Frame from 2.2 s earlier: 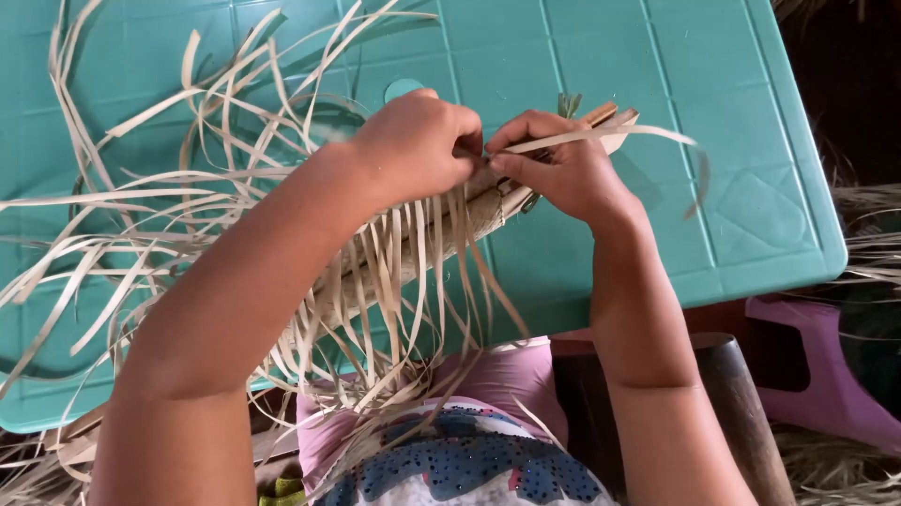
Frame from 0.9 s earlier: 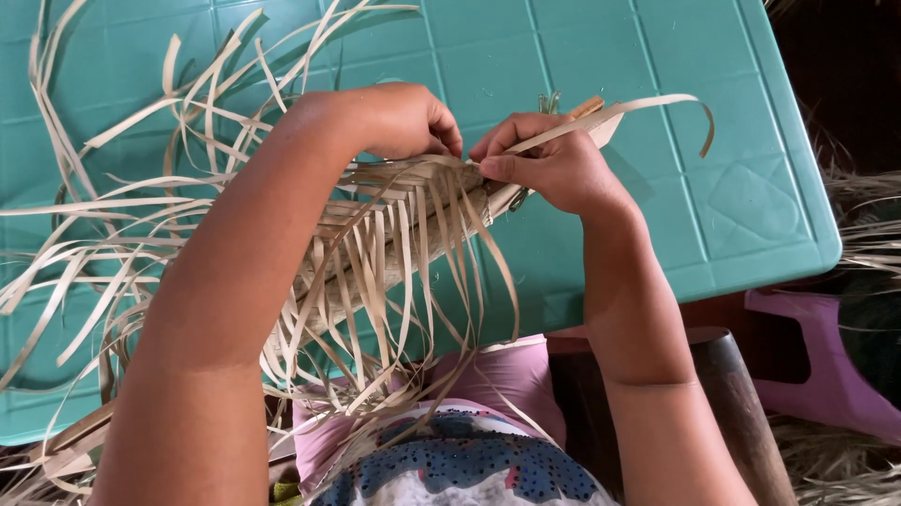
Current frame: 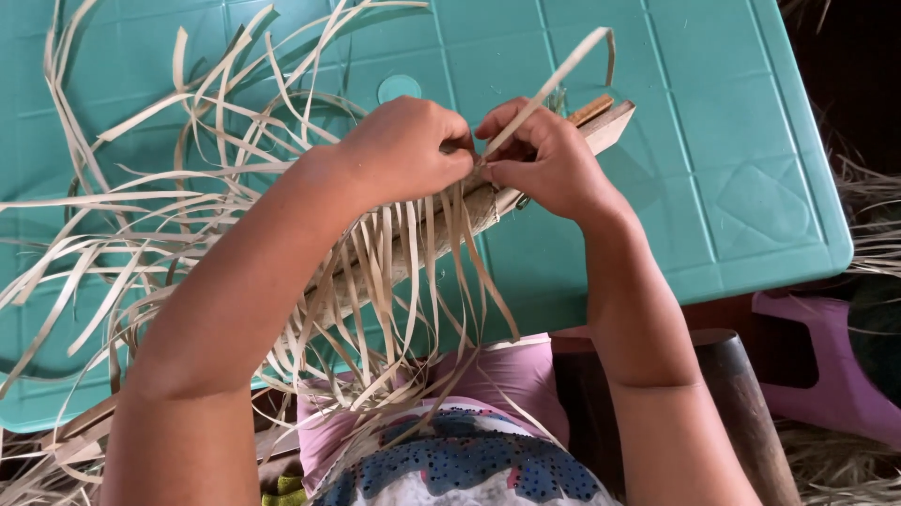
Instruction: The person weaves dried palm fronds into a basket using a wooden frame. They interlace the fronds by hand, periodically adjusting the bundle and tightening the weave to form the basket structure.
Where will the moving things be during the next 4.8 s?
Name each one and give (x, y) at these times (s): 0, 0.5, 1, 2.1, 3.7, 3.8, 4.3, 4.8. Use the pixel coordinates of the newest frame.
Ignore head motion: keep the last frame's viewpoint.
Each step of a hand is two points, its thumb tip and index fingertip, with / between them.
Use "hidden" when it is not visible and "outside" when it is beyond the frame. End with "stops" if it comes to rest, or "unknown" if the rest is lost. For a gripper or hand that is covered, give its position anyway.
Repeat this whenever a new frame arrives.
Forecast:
palm frond weaving on a wooden frame: (374, 249) (373, 252) (378, 253) (379, 250) (344, 260) (354, 258) (367, 255) (408, 222)
left hand: (461, 157)/(455, 174) (461, 153)/(458, 162) (461, 149)/(445, 159) (272, 276)/(268, 248) (331, 426)/(333, 394) (313, 391)/(286, 356) (395, 356)/(386, 327) (417, 410)/(453, 394)
right hand: (484, 171)/(484, 140) (494, 149)/(481, 108) (487, 168)/(472, 124) (529, 236)/(534, 183) (369, 376)/(362, 370) (387, 362)/(379, 357) (455, 307)/(454, 256) (503, 338)/(493, 318)

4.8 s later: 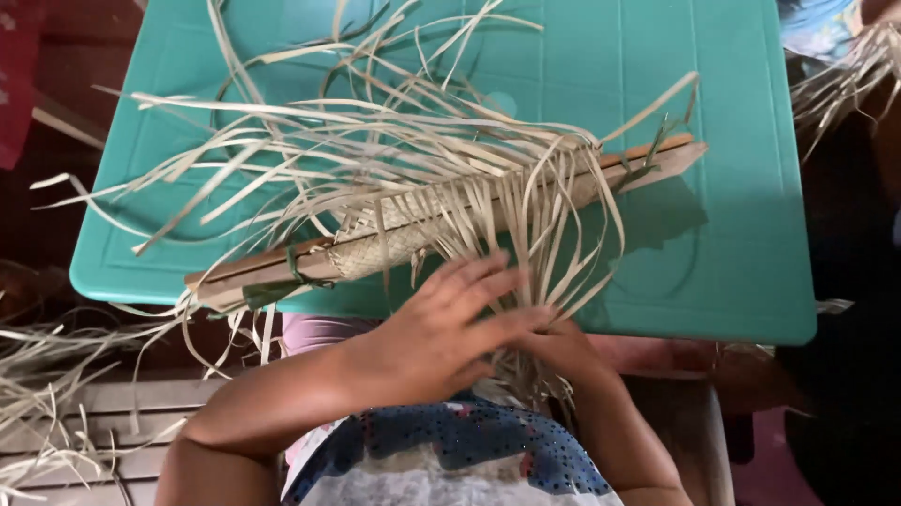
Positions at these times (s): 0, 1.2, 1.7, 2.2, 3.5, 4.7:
palm frond weaving on a wooden frame: (465, 208) (468, 205) (464, 204) (468, 197) (519, 122) (466, 206)
left hand: (487, 340)/(538, 322) (418, 344)/(403, 292) (514, 314)/(474, 269) (476, 285)/(461, 233) (430, 116)/(443, 33) (306, 304)/(289, 242)
right hand: (522, 328)/(515, 310) (531, 318)/(535, 309) (505, 378)/(520, 337) (620, 194)/(617, 146) (486, 270)/(502, 235) (510, 198)/(522, 161)

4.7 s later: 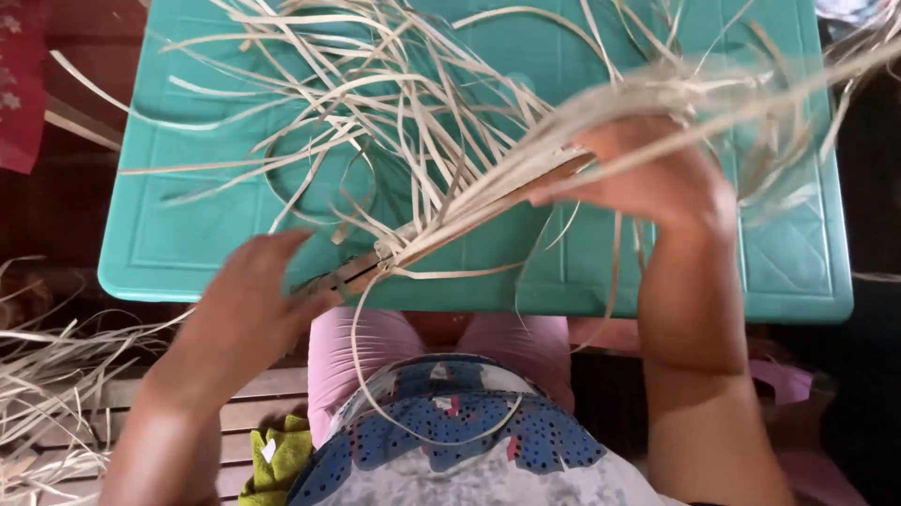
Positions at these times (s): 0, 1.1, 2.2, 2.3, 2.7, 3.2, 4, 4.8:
palm frond weaving on a wooden frame: (486, 201) (483, 206) (450, 151) (445, 152) (434, 167) (421, 189) (437, 227) (474, 224)
left hand: (327, 306)/(307, 244) (370, 165)/(374, 154) (517, 171)/(502, 114) (507, 173)/(504, 120) (494, 188)/(517, 137) (492, 194)/(520, 176) (508, 273)/(523, 242) (554, 188)/(557, 182)
right hand: (531, 192)/(542, 151) (563, 310)/(555, 286) (641, 88)/(625, 91) (606, 112)/(592, 106) (645, 93)/(634, 79) (588, 23)/(592, 32) (540, 36)/(588, 13) (724, 85)/(697, 106)

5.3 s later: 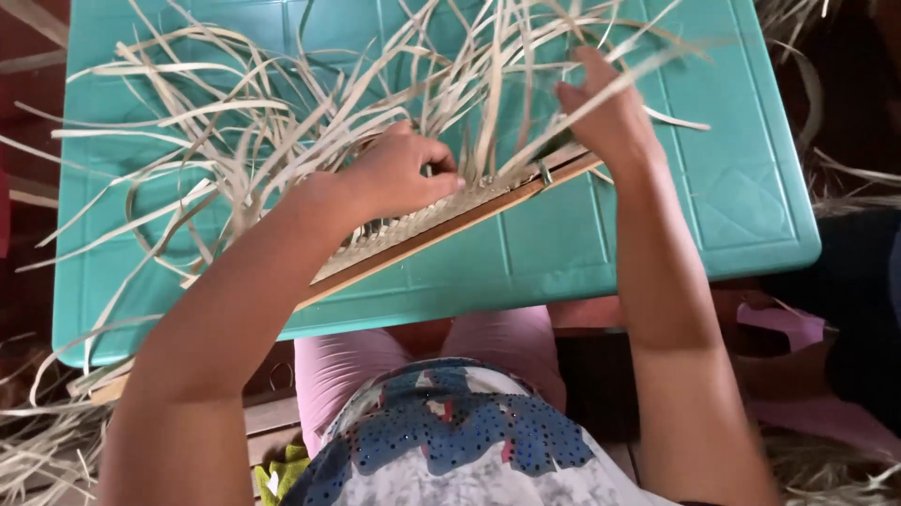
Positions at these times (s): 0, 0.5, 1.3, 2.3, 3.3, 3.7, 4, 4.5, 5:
palm frond weaving on a wooden frame: (390, 236) (385, 250) (382, 257) (386, 258) (384, 253) (386, 252) stops
left hand: (460, 185)/(452, 189) (450, 175)/(441, 178) (436, 172)/(448, 177) (443, 173)/(435, 191) (459, 180)/(460, 179) (461, 179)/(461, 179) (461, 180)/(456, 180) (472, 184)/(444, 188) (469, 180)/(450, 189)
right hand: (564, 87)/(574, 55) (517, 146)/(530, 152) (461, 121)/(458, 135) (446, 231)/(457, 228) (483, 148)/(487, 155) (489, 171)/(487, 163) (477, 200)/(480, 195) (512, 182)/(510, 183) (484, 162)/(487, 165)

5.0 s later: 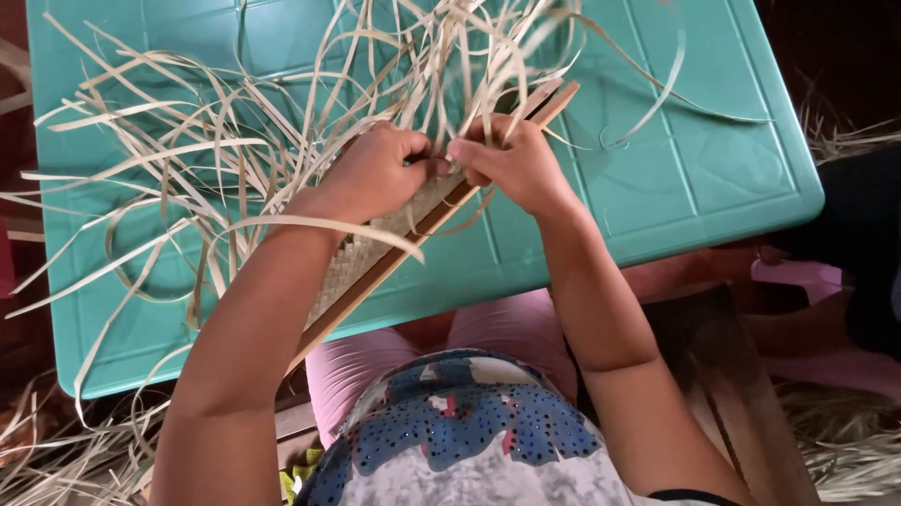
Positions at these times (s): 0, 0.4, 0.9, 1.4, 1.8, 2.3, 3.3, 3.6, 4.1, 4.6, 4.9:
palm frond weaving on a wooden frame: (370, 250) (371, 253) (370, 254) (368, 253) (368, 252) (368, 251) (366, 256) (349, 264) (346, 272) (372, 257) (373, 259)
left hand: (443, 171)/(426, 182) (442, 168)/(427, 183) (451, 177)/(417, 189) (442, 179)/(412, 182) (449, 177)/(435, 181) (454, 171)/(422, 187) (459, 174)/(416, 176) (465, 160)/(410, 183) (347, 93)/(381, 75) (457, 179)/(434, 168) (456, 166)/(430, 178)
right hand: (455, 151)/(460, 153) (453, 160)/(469, 152) (468, 208)/(477, 193) (476, 173)/(481, 168) (474, 125)/(490, 153) (463, 163)/(483, 160) (877, 367)/(865, 372) (794, 336)/(768, 303) (458, 156)/(473, 145) (468, 133)/(490, 150) (474, 107)/(467, 140)

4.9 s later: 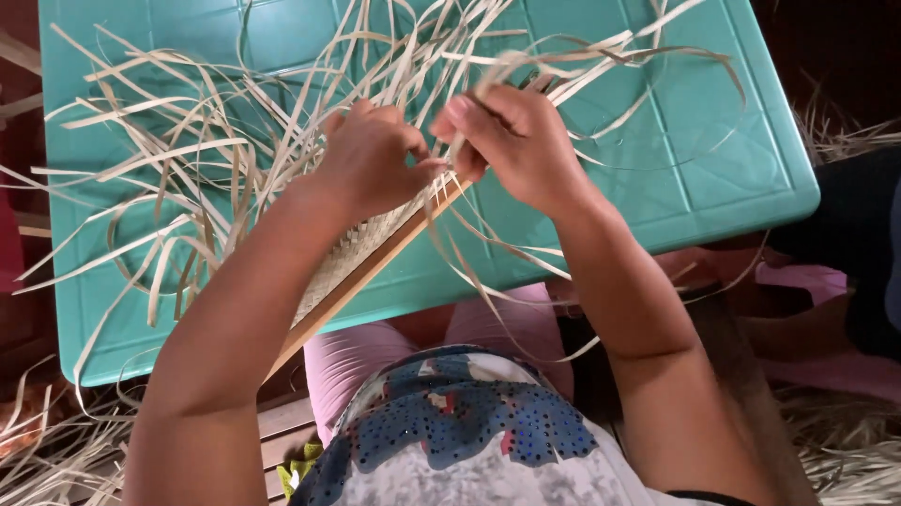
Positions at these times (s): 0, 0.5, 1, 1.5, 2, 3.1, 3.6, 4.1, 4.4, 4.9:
left hand: (443, 164)/(418, 176) (430, 159)/(437, 162) (413, 163)/(400, 180) (413, 159)/(397, 174) (412, 163)/(397, 179) (416, 163)/(402, 186) (412, 175)/(403, 186) (429, 171)/(422, 175) (435, 170)/(427, 182) (429, 172)/(406, 193)
right hand: (451, 104)/(447, 137) (16, 90)/(65, 85) (443, 168)/(437, 175) (439, 157)/(436, 155) (426, 201)/(426, 207) (433, 209)/(434, 202) (491, 93)/(473, 101) (444, 142)/(452, 138) (434, 203)/(436, 198) (438, 204)/(442, 198)

